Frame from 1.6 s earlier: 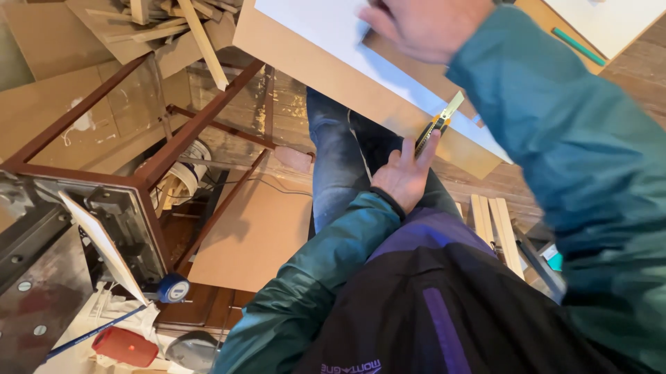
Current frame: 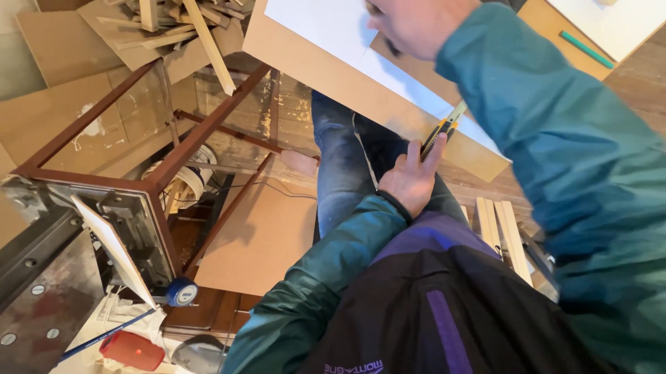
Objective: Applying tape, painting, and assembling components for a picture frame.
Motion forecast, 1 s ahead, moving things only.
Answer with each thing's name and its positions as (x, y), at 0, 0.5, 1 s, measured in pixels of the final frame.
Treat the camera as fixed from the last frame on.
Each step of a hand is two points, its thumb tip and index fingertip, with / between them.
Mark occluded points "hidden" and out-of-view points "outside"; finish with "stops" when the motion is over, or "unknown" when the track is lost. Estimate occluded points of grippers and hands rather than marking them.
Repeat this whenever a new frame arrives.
yellow and black utility knife: (441, 131) (435, 138) outside
wooden-handled hammer: (383, 29) outside outside
left hand: (423, 173)/(440, 133) (417, 165)/(423, 131) (352, 5)/outside
right hand: (368, 25)/(378, 16) (569, 14)/outside outside

